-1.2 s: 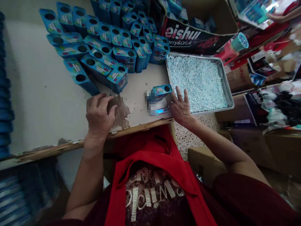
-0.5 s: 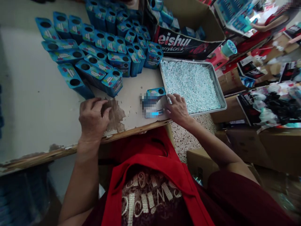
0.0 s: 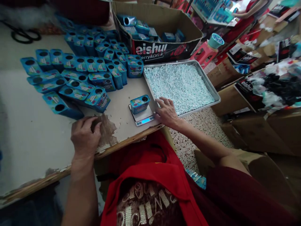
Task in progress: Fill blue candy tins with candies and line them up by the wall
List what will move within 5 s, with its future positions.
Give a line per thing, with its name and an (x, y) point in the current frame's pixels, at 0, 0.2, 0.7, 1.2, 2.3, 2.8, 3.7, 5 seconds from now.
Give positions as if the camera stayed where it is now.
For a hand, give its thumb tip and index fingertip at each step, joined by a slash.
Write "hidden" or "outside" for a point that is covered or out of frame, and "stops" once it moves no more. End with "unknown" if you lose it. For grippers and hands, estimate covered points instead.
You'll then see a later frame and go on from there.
right hand: (155, 112)/(155, 114) (163, 105)/(162, 107) (152, 109)/(150, 109) (171, 97)/(174, 89) (163, 91)/(163, 90) (166, 95)/(171, 95) (170, 90)/(171, 87) (132, 69)/(132, 74)

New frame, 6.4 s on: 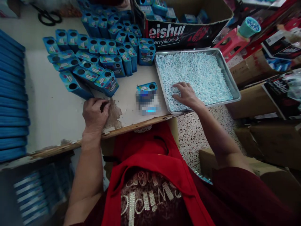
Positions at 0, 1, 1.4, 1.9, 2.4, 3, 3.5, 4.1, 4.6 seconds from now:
right hand: (174, 94)/(171, 87) (156, 83)/(161, 80) (145, 90)/(150, 82) (146, 80)/(159, 73) (144, 87)/(154, 78) (143, 84)/(150, 79) (144, 85)/(148, 79) (144, 85)/(149, 78) (153, 77)/(155, 73)

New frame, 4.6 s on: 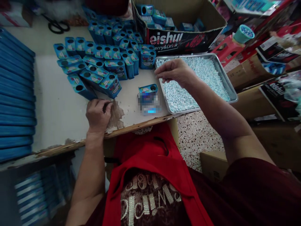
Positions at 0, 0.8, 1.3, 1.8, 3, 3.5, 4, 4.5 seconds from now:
blue candy tin: (149, 92) (111, 55) (10, 26) (14, 37) hidden hidden hidden hidden
blue candy tin: (81, 87) (81, 87) (81, 87) (81, 87) (147, 95) (149, 95) stops
left hand: (111, 104)/(109, 104) (110, 62)/(108, 44) (12, 23)/(12, 20) (31, 51)/outside (151, 102)/(147, 85) (131, 104)/(121, 87) (139, 98)/(137, 77) (151, 98)/(150, 90)
right hand: (155, 79)/(156, 76) (174, 82)/(176, 75) unknown

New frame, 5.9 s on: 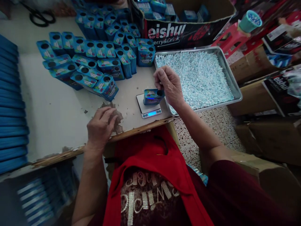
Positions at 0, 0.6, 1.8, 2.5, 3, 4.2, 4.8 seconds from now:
left hand: (115, 115)/(115, 109) (128, 111)/(128, 109) (127, 109)/(126, 108) stops
right hand: (154, 65)/(153, 79) (180, 82)/(183, 81) (159, 94)/(160, 88) (171, 83)/(176, 78) (157, 93)/(159, 89) (182, 93)/(182, 92) (157, 97)/(156, 92)

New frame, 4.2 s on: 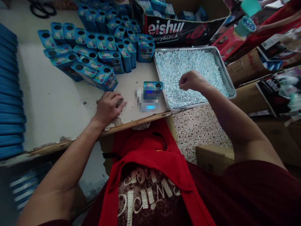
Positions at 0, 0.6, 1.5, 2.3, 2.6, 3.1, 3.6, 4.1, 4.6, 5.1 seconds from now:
right hand: (180, 89)/(180, 88) (156, 90)/(155, 85) (180, 89)/(180, 88) (152, 88)/(155, 83) (173, 85)/(172, 82) (175, 89)/(176, 86) (158, 87)/(163, 81) (157, 84)/(159, 79) (169, 93)/(166, 89) (173, 90)/(178, 87)

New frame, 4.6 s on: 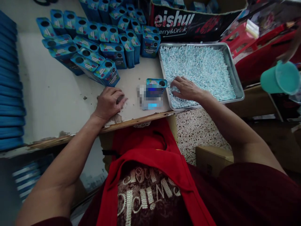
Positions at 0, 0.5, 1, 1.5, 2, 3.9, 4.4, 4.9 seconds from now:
right hand: (172, 92)/(169, 87) (177, 89)/(182, 86) (160, 85)/(164, 79) (160, 85)/(160, 79) (179, 69)/(178, 70) unknown

